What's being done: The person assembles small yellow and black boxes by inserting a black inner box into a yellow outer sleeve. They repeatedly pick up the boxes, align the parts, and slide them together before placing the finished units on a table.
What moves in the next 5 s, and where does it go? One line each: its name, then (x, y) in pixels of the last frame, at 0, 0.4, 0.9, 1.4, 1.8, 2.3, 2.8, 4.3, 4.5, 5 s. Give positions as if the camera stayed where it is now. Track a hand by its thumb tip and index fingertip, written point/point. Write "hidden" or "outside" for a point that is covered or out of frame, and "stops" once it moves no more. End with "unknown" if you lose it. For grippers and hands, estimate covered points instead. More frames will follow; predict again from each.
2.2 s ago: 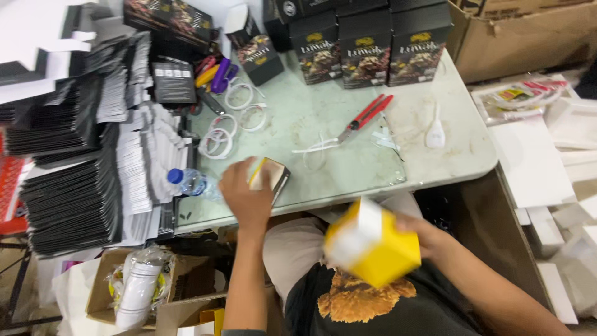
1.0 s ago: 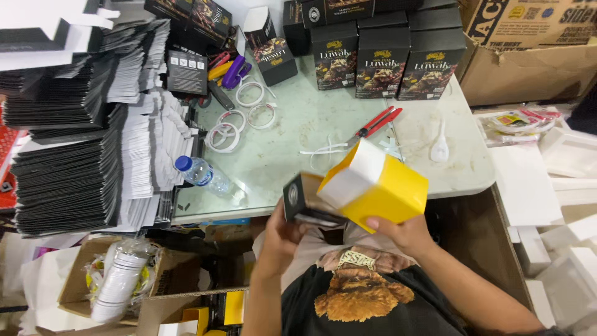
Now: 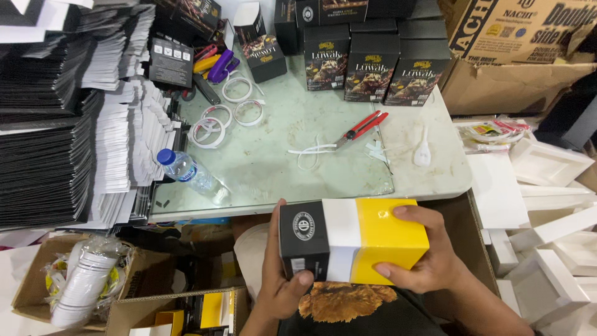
yellow and white cardboard sleeve: (375, 240) (369, 253) (366, 259) (368, 260) (368, 259) (350, 249) (399, 263) (357, 252) (362, 256) (354, 251)
short black box base with QR code: (303, 241) (316, 249) (321, 258) (323, 256) (326, 257) (308, 244) (360, 256) (315, 250) (318, 254) (313, 251)
left hand: (307, 271)/(280, 205) (319, 270)/(307, 220) (323, 271)/(314, 235) (327, 271)/(317, 228) (329, 278)/(317, 230) (310, 236)/(302, 206) (371, 271)/(360, 253) (321, 271)/(312, 238) stops
right hand: (381, 267)/(401, 217) (370, 278)/(381, 233) (358, 271)/(355, 250) (359, 272)/(359, 256) (355, 271)/(354, 255) (366, 317)/(356, 253) (345, 237)/(337, 235) (349, 271)/(344, 248) (354, 273)/(345, 253) (344, 267)/(340, 249)

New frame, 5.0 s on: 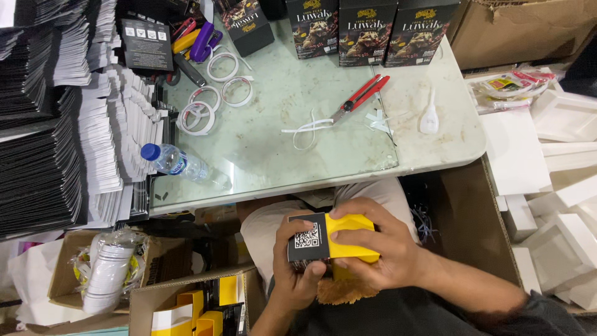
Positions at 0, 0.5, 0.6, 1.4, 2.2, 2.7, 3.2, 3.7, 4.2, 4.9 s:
yellow and white cardboard sleeve: (351, 239) (323, 219) (321, 221) (328, 226) (315, 210) (304, 211) (305, 204) (303, 184) (292, 186) (253, 145)
short black box base with QR code: (307, 242) (281, 230) (280, 233) (287, 240) (273, 232) (263, 222) (264, 216) (265, 198) (254, 202) (274, 183)
left hand: (316, 264)/(309, 226) (278, 238)/(274, 205) (276, 242)/(273, 209) (295, 254)/(290, 224) (292, 263)/(249, 201) (269, 235)/(237, 204) (268, 234)/(257, 209) (269, 211)/(250, 187) (260, 210)/(245, 187) (258, 197)/(221, 166)
right hand: (340, 258)/(335, 237) (323, 250)/(324, 223) (320, 249)/(325, 224) (334, 244)/(335, 242) (321, 242)/(319, 222) (308, 254)/(303, 221) (314, 233)/(325, 193) (310, 198)/(306, 194) (296, 215)/(295, 192) (308, 202)/(336, 132)

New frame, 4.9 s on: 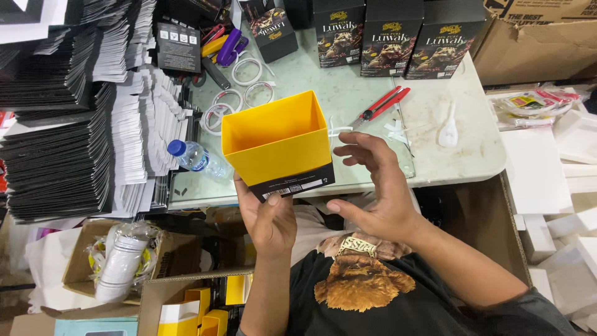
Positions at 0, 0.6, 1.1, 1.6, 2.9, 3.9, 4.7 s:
yellow and white cardboard sleeve: (276, 145) (326, 152) (325, 167) (320, 160) (344, 161) (337, 151) (336, 154)
short black box base with QR code: (293, 183) (297, 147) (304, 149) (302, 144) (324, 140) (313, 138) (314, 139)
left hand: (278, 195)/(244, 163) (293, 163)/(299, 121) (302, 144)/(317, 129) (299, 141)/(313, 129) (317, 152)/(329, 119) (321, 147)/(314, 125) (321, 150)/(318, 128)
right hand: (326, 203)/(358, 137) (339, 203)/(333, 178) (339, 211)/(330, 189) (306, 196)/(314, 165) (352, 202)/(348, 188) (345, 200)/(341, 172) (325, 204)/(329, 172)

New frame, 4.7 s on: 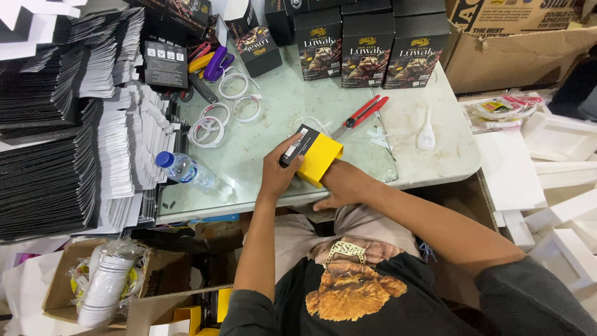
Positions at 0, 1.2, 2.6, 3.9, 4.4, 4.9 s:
yellow and white cardboard sleeve: (319, 160) (319, 162) (330, 171) (254, 182) (265, 184) (262, 183)
short black box base with QR code: (298, 147) (299, 152) (312, 152) (239, 210) (251, 209) (247, 208)
left hand: (304, 156)/(301, 136) (277, 158)/(271, 133) (307, 159)/(308, 140) (260, 215)/(249, 196) (258, 209)/(221, 193) (247, 209)/(234, 195)
right hand: (311, 208)/(314, 178) (332, 183)/(321, 181) (325, 214)/(327, 194) (266, 103)/(255, 81) (237, 75)/(255, 46) (253, 96)/(240, 57)

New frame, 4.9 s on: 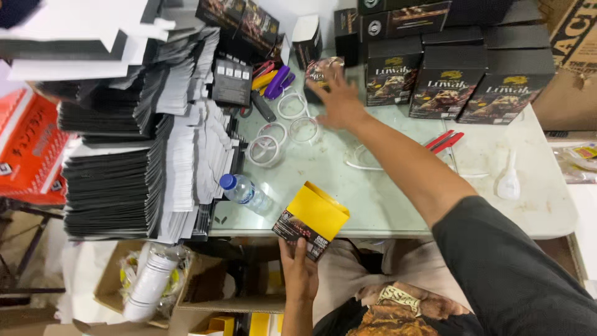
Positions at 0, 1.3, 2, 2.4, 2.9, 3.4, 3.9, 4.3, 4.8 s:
yellow and white cardboard sleeve: (318, 211) (316, 210) (314, 209) (303, 210) (321, 224) (350, 248) (358, 259) (357, 257) (353, 255)
short black box base with QR code: (300, 235) (297, 234) (296, 232) (286, 235) (299, 249) (315, 263) (316, 271) (317, 270) (349, 277)
black Luwak printed box lid: (325, 77) (331, 101) (331, 95) (333, 95) (381, 219) (415, 235) (427, 238) (424, 237) (412, 256)
left hand: (301, 238)/(287, 218) (303, 238)/(280, 216) (301, 237)/(282, 217) (287, 239)/(273, 223) (308, 256)/(294, 226) (336, 289)/(285, 228) (336, 301)/(294, 247) (336, 298)/(296, 246) (357, 303)/(335, 250)
right hand: (316, 118)/(307, 77) (325, 125)/(341, 99) (309, 122)/(343, 95) (336, 136)/(355, 80) (421, 258)/(400, 184) (444, 251)/(440, 187) (464, 259)/(454, 191) (461, 261)/(453, 194) (440, 270)/(418, 211)

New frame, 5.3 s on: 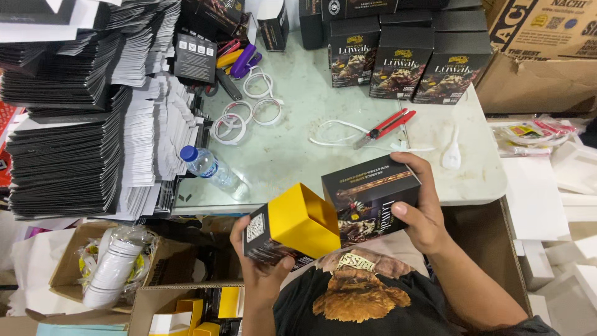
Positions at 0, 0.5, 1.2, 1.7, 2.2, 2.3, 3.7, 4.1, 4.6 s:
yellow and white cardboard sleeve: (304, 220) (311, 253) (332, 279) (333, 274) (331, 269) (334, 258) hidden hidden hidden
short black box base with QR code: (266, 240) (278, 274) (308, 292) (309, 284) (311, 276) (303, 263) (313, 243) (326, 234) (421, 30)
black Luwak printed box lid: (371, 198) (364, 224) (380, 256) (374, 252) (370, 253) (374, 239) (363, 234) (349, 204) outside
left hand: (289, 257)/(246, 220) (306, 280)/(284, 250) (337, 302)/(338, 264) (343, 284)/(337, 254) (345, 286)/(324, 236) (332, 276)/(307, 226) (343, 259)/(300, 207) (335, 240)/(294, 200) (295, 233)/(280, 209)
right hand: (397, 203)/(394, 159) (386, 232)/(379, 192) (381, 281)/(378, 243) (373, 268)/(368, 236) (371, 270)/(365, 235) (377, 252)/(370, 219) (362, 221)/(364, 185) (368, 216)/(353, 177) outside

